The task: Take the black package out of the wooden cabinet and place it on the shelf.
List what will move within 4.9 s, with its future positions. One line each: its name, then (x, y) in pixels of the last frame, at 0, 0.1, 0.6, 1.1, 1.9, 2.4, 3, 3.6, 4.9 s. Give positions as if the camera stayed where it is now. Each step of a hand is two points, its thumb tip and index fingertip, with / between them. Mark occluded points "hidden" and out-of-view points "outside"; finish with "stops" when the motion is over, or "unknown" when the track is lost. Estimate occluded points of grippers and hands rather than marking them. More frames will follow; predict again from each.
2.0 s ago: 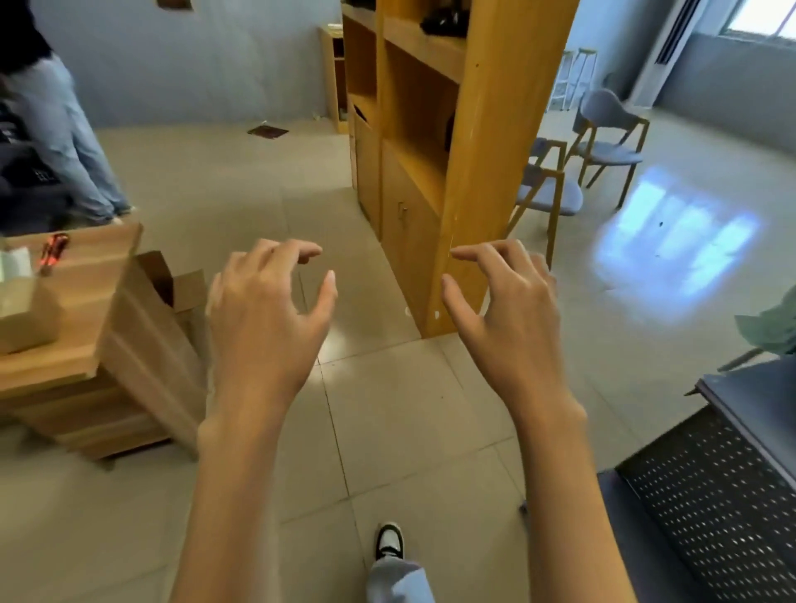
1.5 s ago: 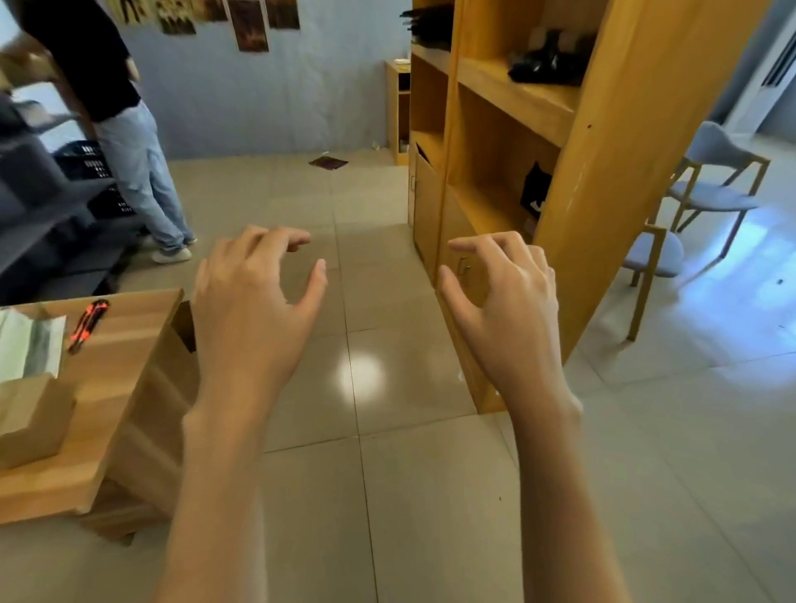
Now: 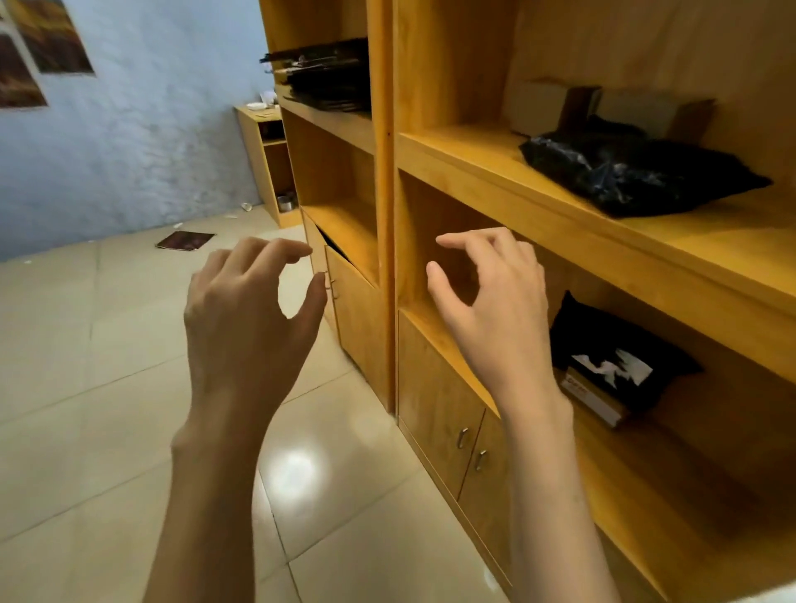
black plastic mailer package: (641, 172) (641, 172) (641, 172) (641, 172) (641, 172) (621, 175) (618, 168) (616, 50) (627, 147)
left hand: (319, 273)/(303, 251) (319, 248)/(307, 229) (374, 174)/(373, 162) (443, 163)/(448, 153) (510, 128)/(515, 118) (505, 130)/(512, 122) (502, 123)/(508, 115) (491, 110)/(498, 99) (529, 95)/(587, 88)
right hand: (429, 258)/(434, 235) (422, 239)/(429, 219) (435, 185)/(448, 173) (484, 175)/(502, 163) (549, 173)/(613, 122) (550, 174)/(620, 139) (547, 166)/(612, 135) (558, 29)/(570, 51) (602, 13)/(651, 36)

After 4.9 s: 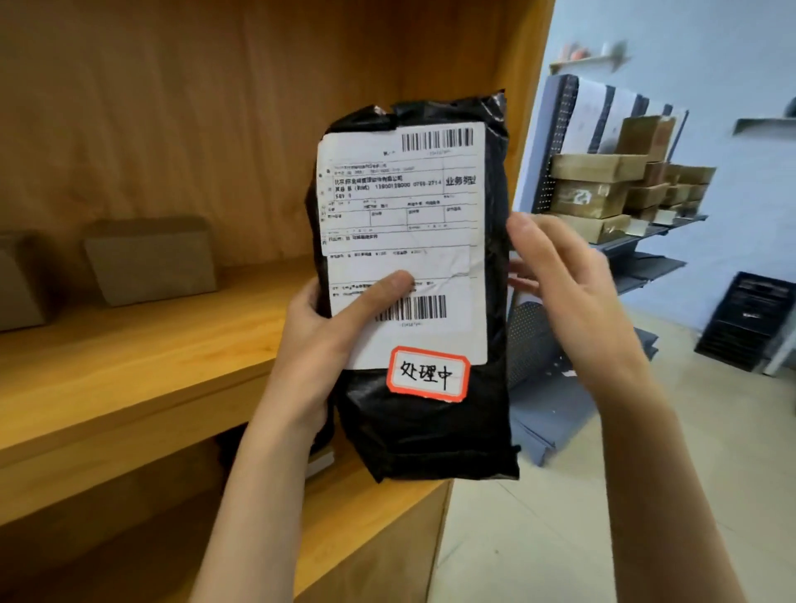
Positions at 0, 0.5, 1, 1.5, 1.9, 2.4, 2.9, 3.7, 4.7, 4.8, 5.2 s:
black plastic mailer package: (417, 286) (578, 341) (686, 348) (706, 281) (740, 280) (776, 250) (770, 235) (785, 217) (708, 183) (702, 178) (687, 161)
left hand: (407, 291)/(386, 259) (608, 332)/(579, 311) (724, 337)/(698, 320) (726, 268)/(713, 259) (756, 265)/(744, 258) outside/(782, 234) (786, 223)/(774, 221) outside/(792, 206) (719, 177)/(715, 173) (713, 171)/(705, 169) (703, 153)/(687, 154)
right hand: (503, 215)/(480, 220) (673, 360)/(679, 345) (774, 383)/(787, 375) outside outside outside outside outside (733, 187)/(731, 186) (725, 184)/(723, 182) (707, 167)/(704, 164)

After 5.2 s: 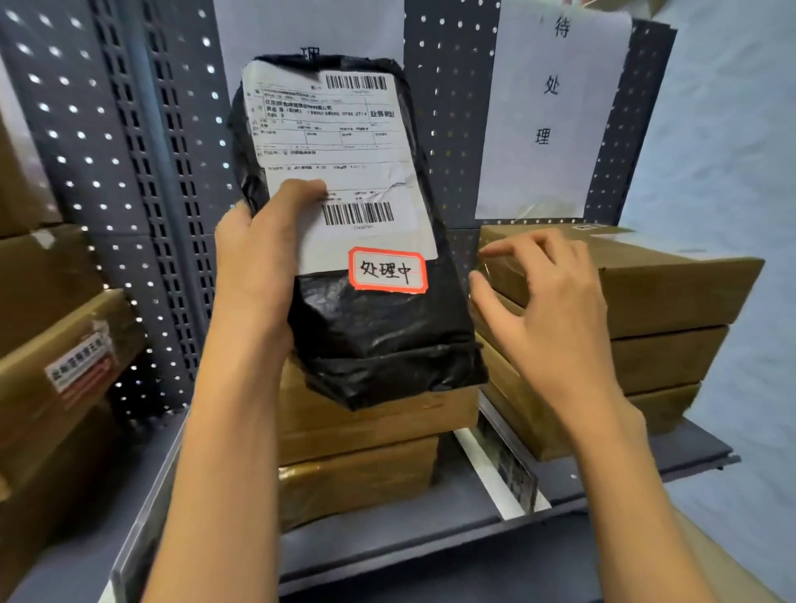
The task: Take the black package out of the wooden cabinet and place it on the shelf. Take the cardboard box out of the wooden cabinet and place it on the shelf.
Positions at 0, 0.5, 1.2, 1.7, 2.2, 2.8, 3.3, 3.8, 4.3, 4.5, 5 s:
black plastic mailer package: (354, 230) (343, 224) (340, 239) (317, 220) (317, 220) (317, 220) hidden hidden hidden hidden hidden
left hand: (327, 186)/(319, 190) (314, 168)/(314, 180) (281, 186)/(266, 221) (301, 241)/(279, 217) outside unknown
right hand: (477, 272)/(484, 252) (444, 223)/(449, 209) (432, 230)/(436, 219) (459, 302)/(467, 285) outside/(445, 595) unknown

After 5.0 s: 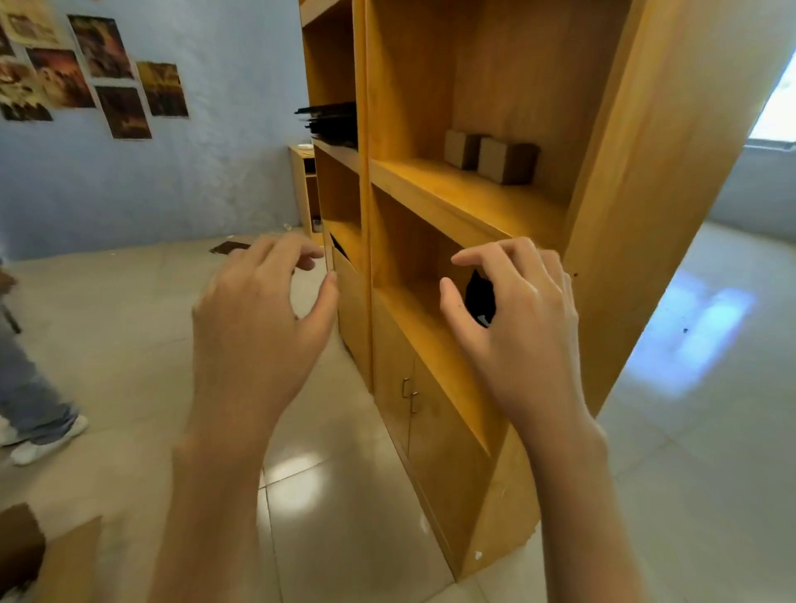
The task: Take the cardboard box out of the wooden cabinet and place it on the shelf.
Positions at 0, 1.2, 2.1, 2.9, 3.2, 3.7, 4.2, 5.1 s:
small brown cardboard box: (463, 149) (463, 149) (463, 149) (459, 149) (461, 150) (424, 125) (403, 132) (380, 136)
left hand: (330, 271)/(321, 259) (345, 150)/(347, 150) (399, 141)/(401, 139) (412, 136)/(415, 135) (412, 137)/(416, 136) (397, 141)/(402, 140) (380, 137)/(389, 137) (358, 137)/(384, 113)
right hand: (445, 282)/(455, 265) (377, 160)/(386, 156) (416, 142)/(424, 137) (446, 151)/(474, 129) (450, 154)/(474, 129) (412, 138)/(436, 106) (388, 149)/(410, 115) (378, 149)/(402, 116)

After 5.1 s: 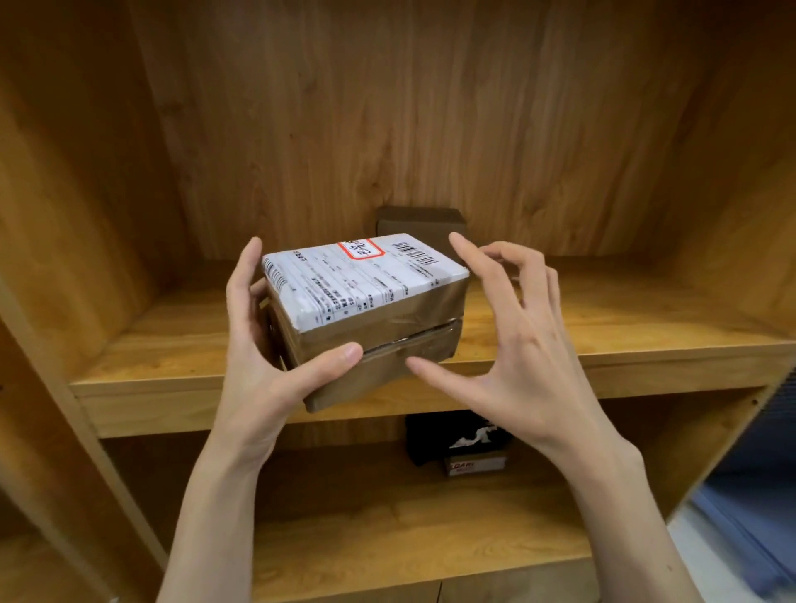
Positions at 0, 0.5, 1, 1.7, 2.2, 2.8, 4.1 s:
small brown cardboard box: (366, 313) (383, 316) (480, 294) outside outside outside outside
left hand: (364, 372)/(271, 235) (373, 415)/(310, 261) (498, 408)/(411, 243) outside outside outside outside
right hand: (412, 356)/(455, 233) (457, 367)/(503, 237) (591, 377)/(640, 290) unknown

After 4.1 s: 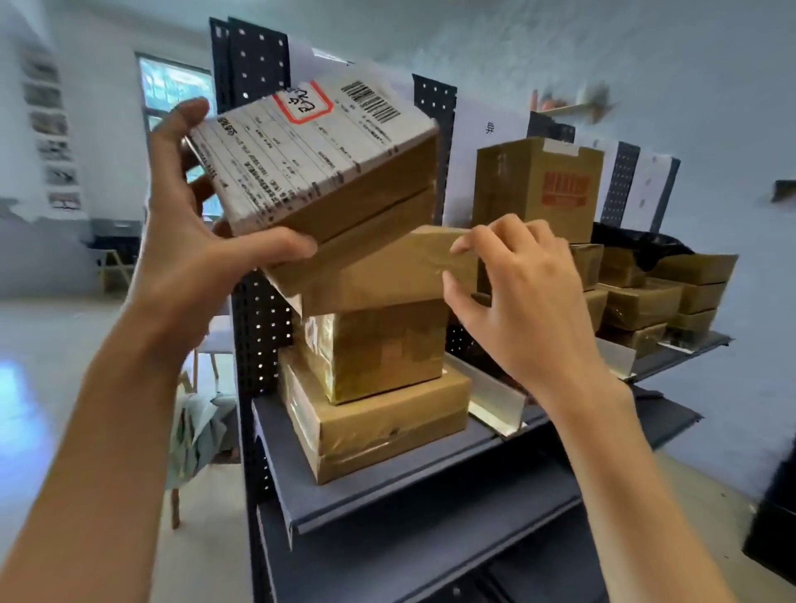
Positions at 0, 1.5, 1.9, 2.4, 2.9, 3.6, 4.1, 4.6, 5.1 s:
left hand: (308, 251)/(216, 103) (305, 227)/(291, 213) (214, 577)/(190, 563) unknown
right hand: (447, 275)/(464, 253) (385, 245)/(394, 229) (350, 540)/(360, 505) unknown

